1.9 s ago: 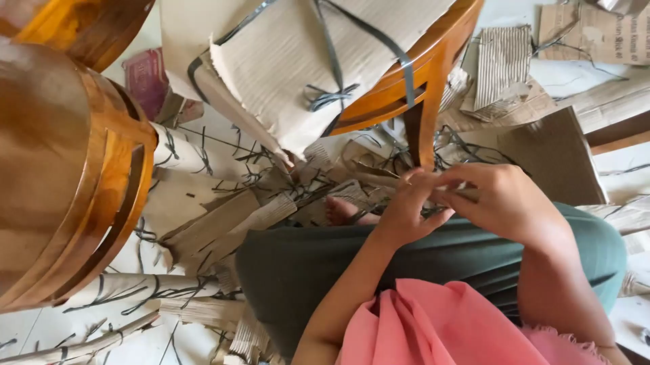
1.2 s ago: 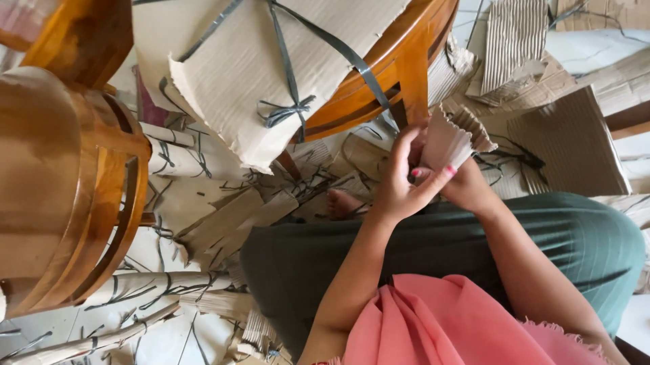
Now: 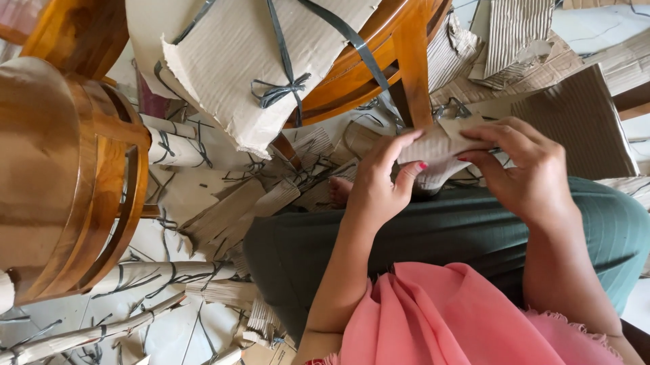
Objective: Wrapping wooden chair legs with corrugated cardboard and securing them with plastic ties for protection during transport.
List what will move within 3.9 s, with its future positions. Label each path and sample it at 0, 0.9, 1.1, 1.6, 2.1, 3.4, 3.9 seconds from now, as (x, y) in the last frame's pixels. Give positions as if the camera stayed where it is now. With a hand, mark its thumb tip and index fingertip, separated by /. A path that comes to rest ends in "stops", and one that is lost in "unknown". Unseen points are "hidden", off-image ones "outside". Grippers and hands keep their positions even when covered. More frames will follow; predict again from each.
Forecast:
small corrugated cardboard piece: (443, 150) (427, 161) (423, 152) (427, 138) (416, 113) (379, 142) (377, 148)
left hand: (420, 160)/(420, 135) (425, 153)/(424, 142) (431, 146)/(426, 135) (411, 123)/(409, 112) (390, 108)/(382, 104) (355, 122)/(352, 106) (370, 145)/(351, 143)
right hand: (464, 148)/(468, 131) (431, 152)/(430, 146) (436, 139)/(435, 136) (452, 112)/(468, 80) (425, 71)/(433, 65) (376, 117)/(384, 109) (375, 123)/(394, 114)

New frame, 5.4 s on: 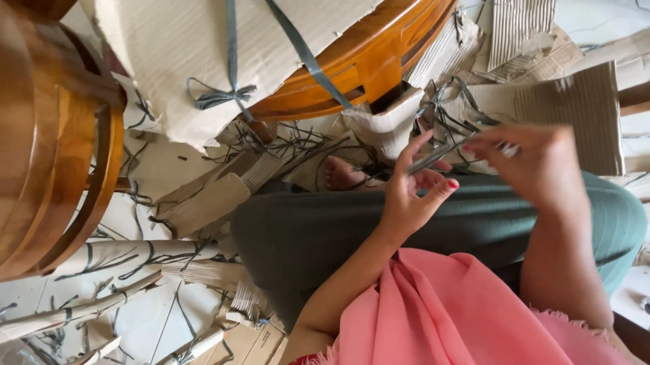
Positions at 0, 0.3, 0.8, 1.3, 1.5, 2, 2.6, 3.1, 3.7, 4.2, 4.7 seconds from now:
small corrugated cardboard piece: (386, 127) (386, 127) (386, 127) (386, 127) (386, 127) (386, 127) (367, 125) (382, 103) (384, 100) (383, 114) (377, 119)
dark grey plastic tie: (442, 154) (422, 165) (444, 134) (423, 66) (405, 77) (417, 81) (360, 116) (351, 105) (388, 118) (374, 126) (383, 128)
left hand: (453, 183)/(430, 136) (396, 166)/(402, 159) (353, 153)/(358, 144) (348, 113)/(327, 86) (343, 115)/(342, 102) (354, 133)/(341, 118) (350, 112)/(333, 110) (321, 106)/(316, 97) (385, 132)/(383, 137) (386, 157)/(391, 167) (422, 161)/(424, 164)
right hand: (469, 146)/(468, 142) (449, 170)/(444, 166) (543, 126)/(547, 126) (444, 72)/(445, 65) (408, 67)/(404, 68) (421, 123)/(448, 85) (365, 109)/(389, 103) (361, 90)/(385, 99) (378, 109)/(400, 109) (367, 119)/(405, 89) (422, 137)/(388, 124)

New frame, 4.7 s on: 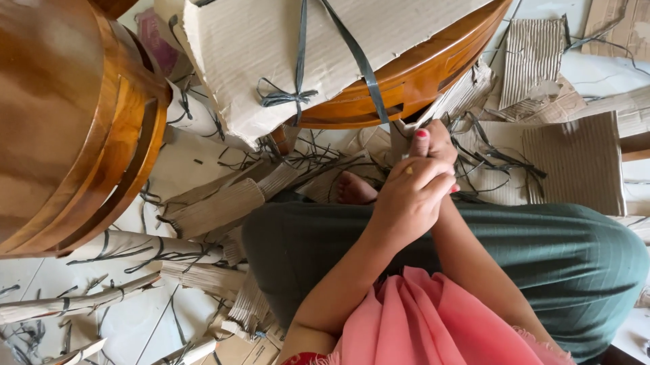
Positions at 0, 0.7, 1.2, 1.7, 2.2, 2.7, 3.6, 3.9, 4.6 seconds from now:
small corrugated cardboard piece: (402, 140) (421, 150) (418, 151) stops
dark grey plastic tie: (411, 147) (450, 139) (441, 135) (421, 139) (432, 128) (425, 136) (420, 143) (418, 142) (410, 138)
left hand: (449, 178)/(450, 182) (424, 129)/(427, 120) (434, 142)/(438, 128) (423, 133)/(431, 133) (427, 142)/(431, 148) (423, 137)/(429, 147) (421, 139)/(417, 146) (423, 140)/(417, 148) (398, 128)/(392, 131)
right hand: (446, 159)/(412, 146) (444, 147)/(467, 140) (432, 148)/(443, 155) (433, 134)/(433, 130) (434, 138)/(426, 122) (432, 131)/(441, 132) (435, 129)/(439, 133) (429, 122)/(430, 133) (421, 153)/(412, 173)

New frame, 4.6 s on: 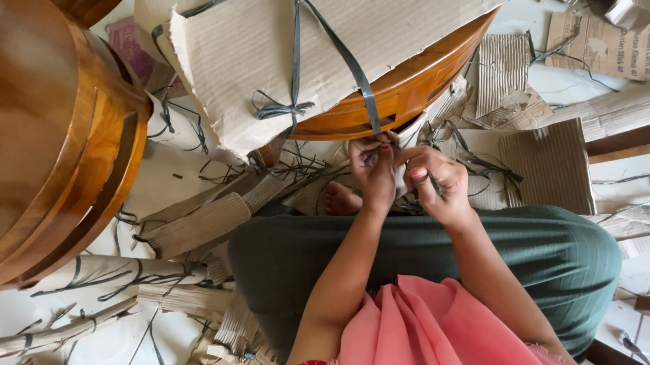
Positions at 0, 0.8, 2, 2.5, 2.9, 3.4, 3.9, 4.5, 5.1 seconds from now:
dark grey plastic tie: (398, 152) (406, 145) (387, 133) (388, 131) (389, 133) (390, 133) (391, 145) (389, 151) (392, 139)
left hand: (384, 142)/(379, 144) (392, 144)/(382, 142) (399, 144)/(404, 145) (397, 141)/(385, 139) (400, 144)/(379, 133) (393, 150)/(375, 154) (391, 152)/(366, 130) (384, 153)/(359, 144) (367, 134)/(357, 144)
right hand: (412, 168)/(402, 187) (412, 152)/(415, 154) (391, 157)/(391, 147) (415, 144)/(406, 145) (419, 143)/(401, 140) (406, 142)/(400, 143) (399, 149)/(398, 150) (394, 153)/(395, 151) (440, 123)/(430, 131)

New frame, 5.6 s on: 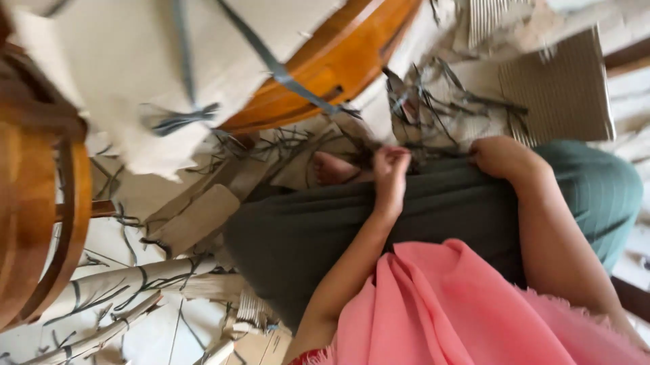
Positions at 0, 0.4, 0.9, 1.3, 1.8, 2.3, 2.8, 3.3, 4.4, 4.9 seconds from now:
dark grey plastic tie: hidden (453, 77) (453, 77) (430, 130) (490, 93) (415, 106) (411, 110) (385, 110) (383, 141) (374, 140)
left hand: (407, 155)/(400, 151) (434, 169)/(436, 163) (434, 168)/(438, 163) (430, 173)/(435, 168) (416, 170)/(419, 165) (349, 143)/(343, 131) (349, 125)/(329, 101) (339, 131)/(339, 128) (378, 147)/(384, 141) (369, 148)/(382, 144)
right hand: (472, 161)/(473, 158) (436, 162)/(441, 153) (429, 133)/(451, 96) (427, 142)/(434, 133) (491, 108)/(490, 94) (412, 85)/(405, 83) (399, 87)/(397, 93) (395, 101)/(397, 106) (379, 161)/(382, 161) (392, 150)/(374, 145)

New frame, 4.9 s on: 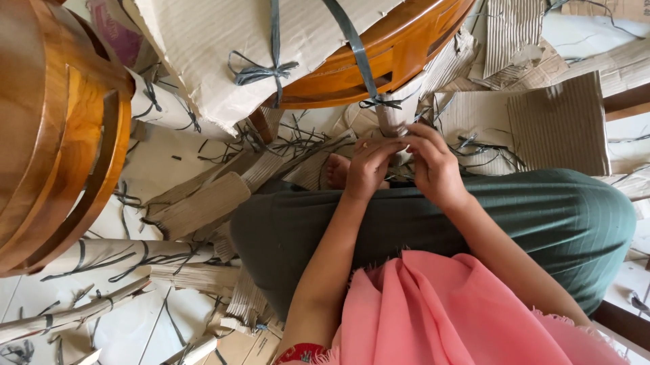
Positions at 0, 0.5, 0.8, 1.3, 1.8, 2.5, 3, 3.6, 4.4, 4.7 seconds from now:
dark grey plastic tie: (400, 134) (390, 144) (377, 135) (386, 146) (388, 148) (397, 131) (401, 130) (406, 131) (407, 130) (402, 128)
left hand: (391, 145)/(405, 141) (383, 142)/(386, 139) (375, 135)/(368, 114) (383, 142)/(380, 141) (370, 140)/(369, 148) (360, 137)/(364, 137) (391, 142)/(387, 140) (400, 140)/(406, 140) (406, 134)/(410, 127) (400, 135)/(406, 133)
right hand: (417, 144)/(401, 137) (397, 147)/(392, 145) (393, 148)/(387, 150) (391, 146)/(389, 147) (399, 144)/(396, 145) (415, 118)/(415, 118) (416, 120)/(416, 117) (413, 122)/(415, 118) (410, 130)/(409, 134) (412, 139)/(402, 129)

